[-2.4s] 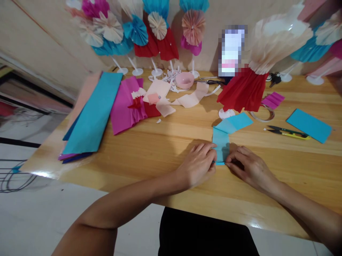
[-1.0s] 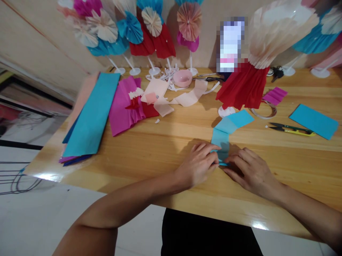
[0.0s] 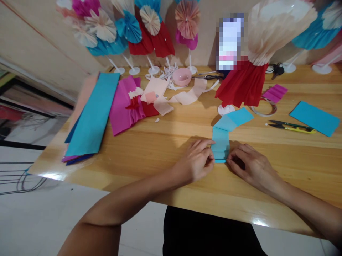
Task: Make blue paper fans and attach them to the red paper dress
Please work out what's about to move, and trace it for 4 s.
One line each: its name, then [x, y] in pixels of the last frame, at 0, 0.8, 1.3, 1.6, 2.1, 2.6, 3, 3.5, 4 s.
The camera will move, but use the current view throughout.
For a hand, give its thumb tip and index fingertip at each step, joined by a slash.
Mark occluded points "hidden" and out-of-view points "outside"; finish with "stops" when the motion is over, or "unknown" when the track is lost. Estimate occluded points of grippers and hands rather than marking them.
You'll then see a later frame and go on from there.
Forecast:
left hand: [212, 161]/[213, 161] [212, 160]/[214, 159] [214, 161]/[216, 159] [218, 165]/[217, 158] [217, 162]/[216, 160] [217, 161]/[215, 163] [216, 161]/[215, 161] [214, 160]/[212, 161] [213, 160]/[215, 160]

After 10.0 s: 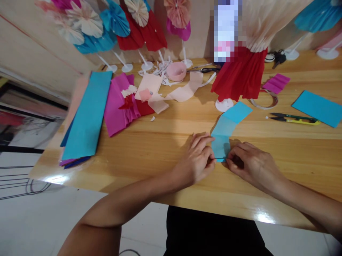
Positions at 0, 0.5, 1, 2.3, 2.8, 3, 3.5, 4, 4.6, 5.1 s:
long light blue paper strip: [224, 129] [223, 128] [226, 129] [226, 130] [227, 131] [227, 130] [227, 133] [230, 133] [233, 136] [236, 135]
left hand: [214, 159]/[213, 159] [213, 159]/[215, 159] [214, 159]/[216, 158] [213, 160]/[212, 159] [213, 158]/[216, 157] [214, 158]/[215, 160] [214, 162]/[216, 163] [215, 163]/[217, 163] [223, 163]/[222, 163] [225, 166]/[225, 165]
right hand: [229, 159]/[232, 159] [230, 160]/[230, 158] [230, 161]/[232, 161] [230, 159]/[233, 160] [230, 161]/[231, 159] [230, 161]/[231, 160] [231, 164]/[233, 164] [232, 165]/[231, 164] [231, 167]/[229, 162] [234, 166]/[233, 164]

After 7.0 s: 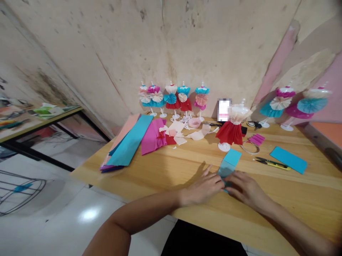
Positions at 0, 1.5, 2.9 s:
long light blue paper strip: [227, 168] [211, 156] [212, 156]
left hand: [222, 189]/[222, 189] [215, 175]/[214, 175] [212, 174]/[211, 174]
right hand: [228, 186]/[224, 182] [220, 178]/[218, 173] [221, 177]/[221, 176]

